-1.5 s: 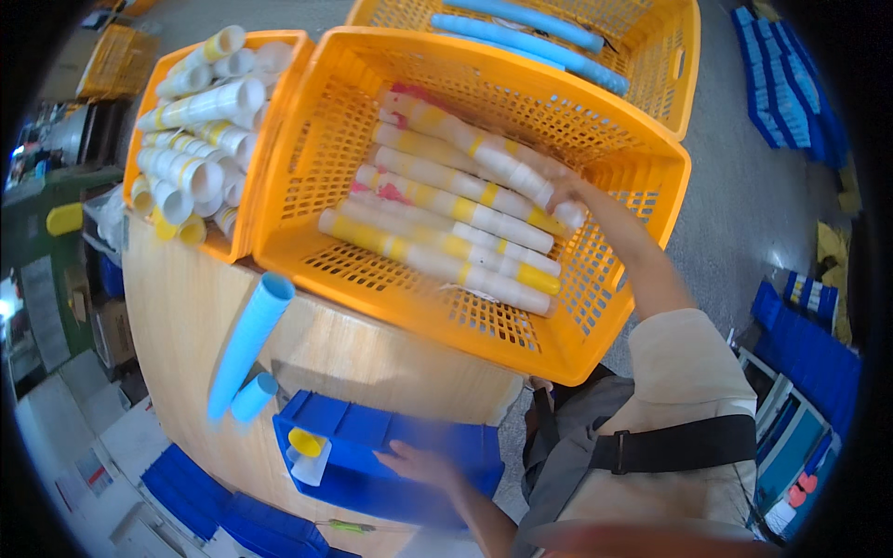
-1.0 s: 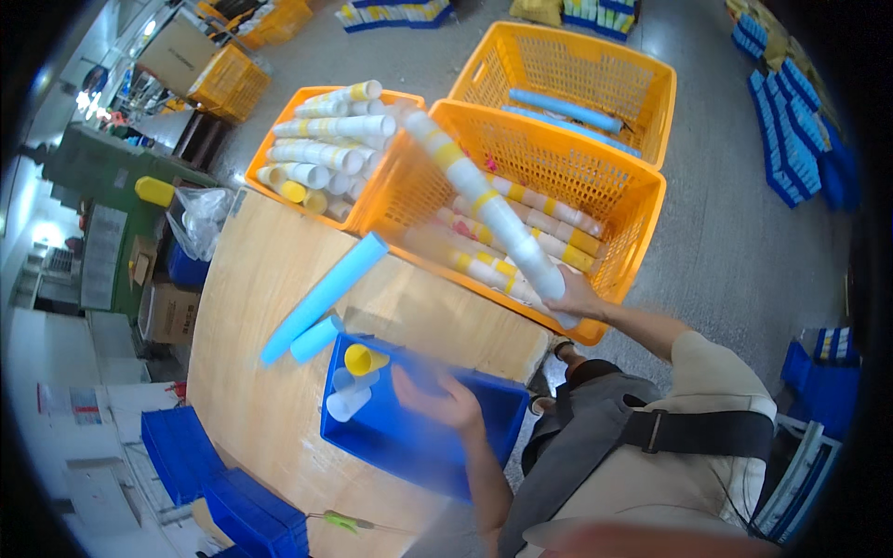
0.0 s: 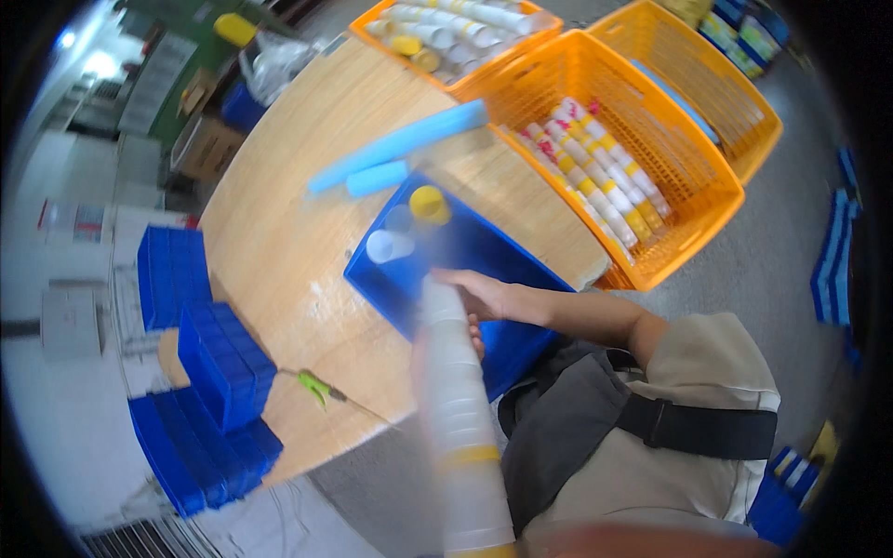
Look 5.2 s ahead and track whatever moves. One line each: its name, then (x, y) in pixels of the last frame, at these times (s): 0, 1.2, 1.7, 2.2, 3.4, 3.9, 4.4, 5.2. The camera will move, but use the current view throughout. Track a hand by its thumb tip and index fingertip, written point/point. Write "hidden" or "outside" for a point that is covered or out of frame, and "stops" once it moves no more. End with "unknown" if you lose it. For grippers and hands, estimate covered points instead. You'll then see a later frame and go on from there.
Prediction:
stack of white and yellow plastic cups: (458, 412) (469, 403) (455, 417) (464, 433) (474, 429) (478, 429) (478, 430) (487, 431)
left hand: (426, 325)/(460, 316) (409, 310)/(444, 299) (401, 334)/(434, 324) (417, 349)/(455, 342) (432, 356)/(461, 353) (444, 362)/(475, 360) (449, 360)/(486, 357) (458, 359)/(491, 356)
right hand: (435, 266)/(427, 288) (432, 257)/(427, 283) (416, 277)/(411, 300) (446, 262)/(435, 287) (435, 302)/(432, 321) (449, 329)/(448, 350) (488, 280)/(474, 305) (480, 308)/(469, 327)

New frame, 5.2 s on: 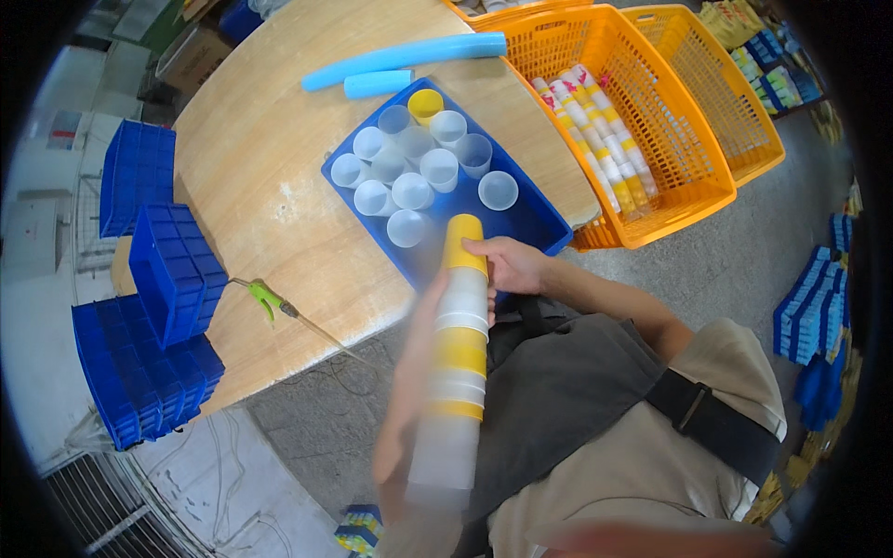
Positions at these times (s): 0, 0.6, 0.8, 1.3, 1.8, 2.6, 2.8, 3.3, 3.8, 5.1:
stack of white and yellow plastic cups: (458, 356) (447, 379) (438, 389) (463, 364) (455, 371) (447, 358) (468, 361) (490, 321) (457, 319) (347, 399)
left hand: (441, 263)/(475, 268) (421, 315)/(459, 314) (417, 335)/(455, 332) (452, 317)/(481, 325) (434, 334)/(470, 333) (445, 358)/(454, 337) (464, 371)/(464, 331) (480, 302)/(493, 299) (453, 337)/(444, 306) (330, 413)/(320, 392)
right hand: (469, 217)/(451, 239) (447, 245)/(435, 267) (451, 258)/(434, 285) (487, 256)/(470, 279) (465, 266)/(450, 283) (483, 314)/(468, 277) (501, 275)/(481, 253) (519, 285)/(499, 254) (495, 298)/(479, 272) (456, 305)/(444, 238)

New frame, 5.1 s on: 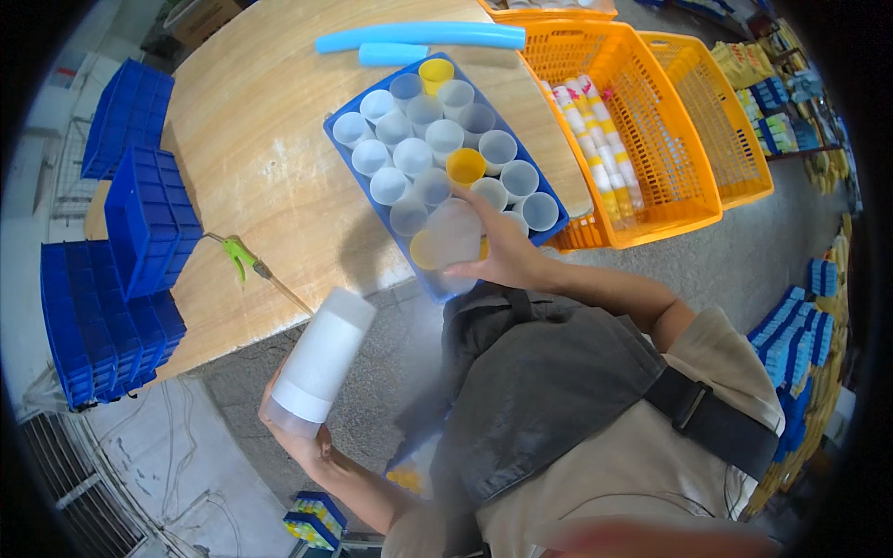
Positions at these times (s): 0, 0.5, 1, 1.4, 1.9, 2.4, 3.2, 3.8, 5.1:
stack of white and yellow plastic cups: (321, 363) (424, 356) (515, 132) (491, 187) (358, 122) (392, 107) (272, 316) (333, 268) (215, 221)
blue plastic bin: (445, 172) (445, 172) (446, 176) (428, 325) (425, 494) (413, 489) (413, 489) hidden hidden
blue plastic bin: (141, 220) (141, 220) (141, 220) (141, 220) (141, 220) (141, 220) (141, 220) (161, 166) (385, 231)
blue plastic bin: (177, 223) (177, 223) (177, 223) (177, 223) (177, 223) (177, 223) (177, 223) (177, 223) (247, 154)
left hand: (301, 376)/(291, 352) (383, 385)/(401, 359) (464, 244)/(469, 241) (486, 384)/(485, 374) (476, 476)/(476, 469) (448, 457)/(448, 448) (216, 349)/(222, 335) (271, 322)/(256, 308) (239, 222)/(233, 211)
right hand: (449, 273)/(446, 201) (466, 350)/(416, 330) (522, 173)/(519, 142) (507, 251)/(482, 236) (357, 209)/(344, 179) (378, 197)/(379, 162) (189, 321)/(163, 322) (189, 171)/(181, 161) (443, 379)/(464, 316)

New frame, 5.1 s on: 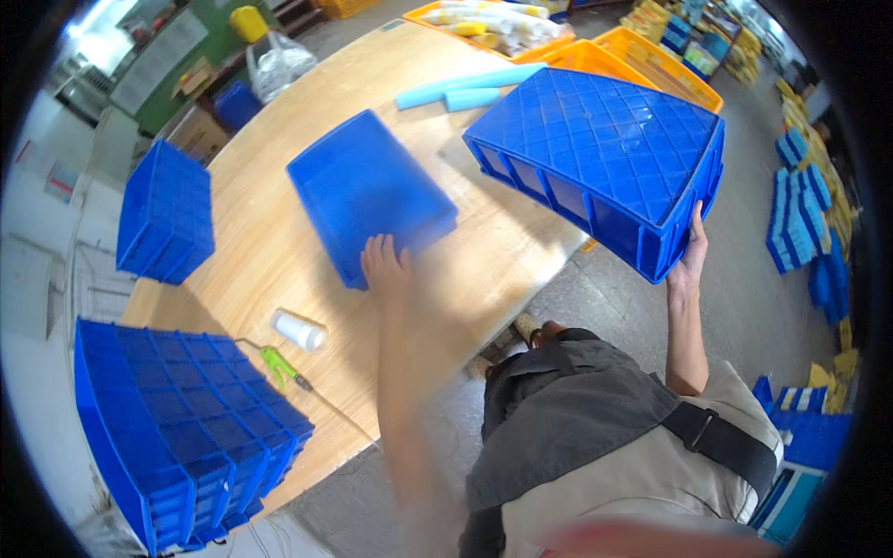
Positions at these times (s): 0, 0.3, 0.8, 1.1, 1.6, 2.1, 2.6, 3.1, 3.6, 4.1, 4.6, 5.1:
stack of white and yellow plastic cups: (297, 331) (297, 331) (297, 331) (300, 285) (271, 361) (288, 388) stops
blue plastic bin: (600, 165) (569, 187) (537, 182) (544, 177) (544, 177) (544, 177) (543, 175) (553, 165) stops
blue plastic bin: (370, 195) (377, 189) (428, 208) (425, 215) (425, 215) (426, 215) (479, 216) stops
short stack of light blue cups: (473, 98) (473, 98) (473, 98) (465, 99) (472, 108) (458, 124) (566, 100) (548, 128) (566, 124) (527, 133) (518, 152) (526, 157)
left hand: (396, 250)/(383, 243) (421, 233)/(412, 245) (472, 263)/(468, 272) (329, 242)/(306, 252) (301, 329)/(277, 320) (381, 246)/(361, 242) (535, 207)/(493, 200) (560, 132)/(532, 125) (562, 129)/(561, 109) (524, 135)/(521, 120) (504, 141)/(501, 132) (511, 138)/(495, 136)
right hand: (697, 199)/(670, 188) (624, 258)/(630, 251) (603, 211)/(590, 200) (481, 101)/(475, 88) (489, 112)/(472, 94) (477, 115)/(455, 92) (563, 116)/(567, 93) (561, 127)/(546, 97) (532, 93)/(516, 107) (528, 98)/(516, 112) (522, 114)/(511, 129) (520, 84)/(509, 65)

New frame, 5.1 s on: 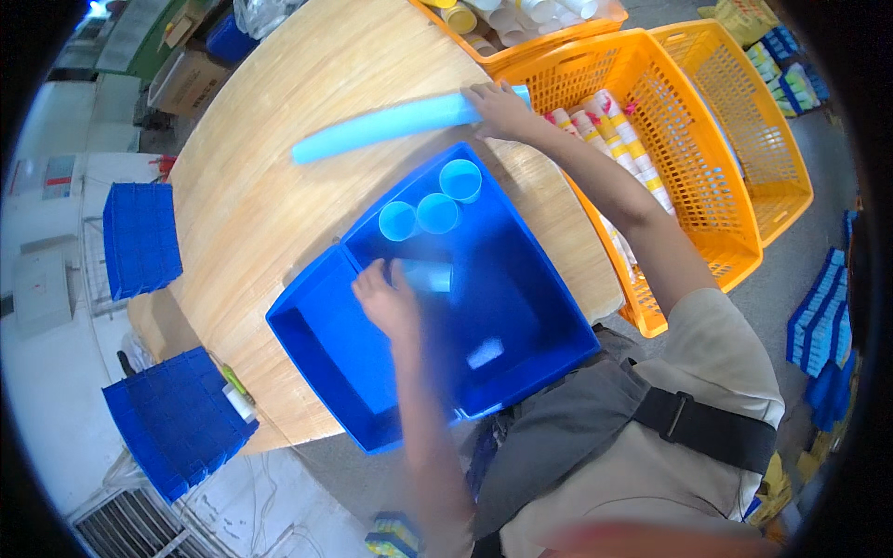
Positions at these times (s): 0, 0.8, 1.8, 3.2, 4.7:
long stack of light blue cups: (409, 120) (547, 153) (456, 423) (466, 418) (465, 434)
left hand: (401, 263)/(378, 259) (440, 255)/(432, 239) (448, 354)/(483, 345) (434, 327)/(466, 322) (437, 350)/(486, 356)
right hand: (475, 122)/(462, 86) (600, 242)/(611, 198) (464, 259)/(450, 270) (455, 243)/(439, 261) (496, 240)/(509, 218)

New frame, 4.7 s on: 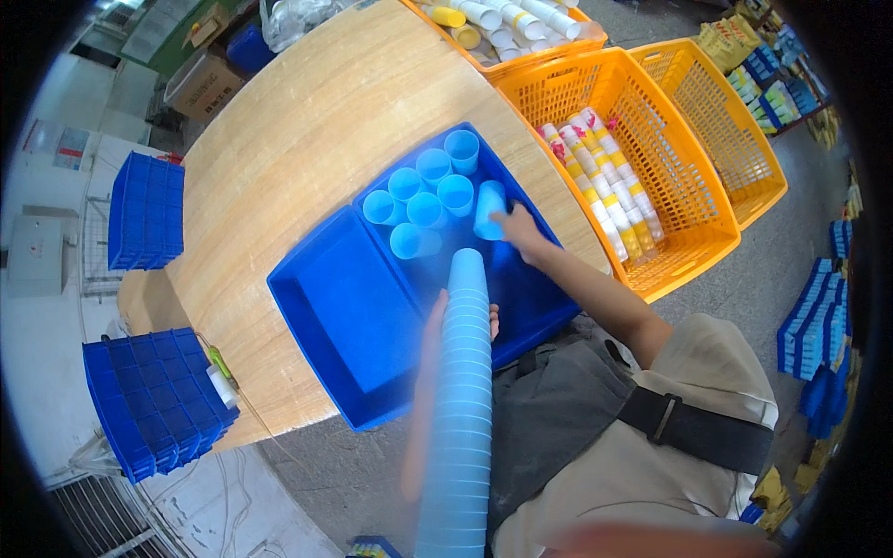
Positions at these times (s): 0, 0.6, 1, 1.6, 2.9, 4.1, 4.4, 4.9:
long stack of light blue cups: (462, 398) (445, 394) (477, 399) (456, 421) (453, 417) (460, 406) (457, 418) (464, 412)
left hand: (439, 289)/(485, 301) (411, 302)/(452, 293) (458, 286)/(495, 294) (431, 320)/(473, 323) (439, 357)/(478, 362) (449, 377)/(479, 381) (438, 404)/(469, 399) (456, 395)/(472, 382)
right hand: (492, 210)/(503, 197) (439, 241)/(430, 249) (501, 217)/(475, 241) (466, 250)/(444, 276) (469, 294)/(457, 316) (478, 332)/(461, 348) (494, 308)/(474, 312) (501, 370)/(490, 338)

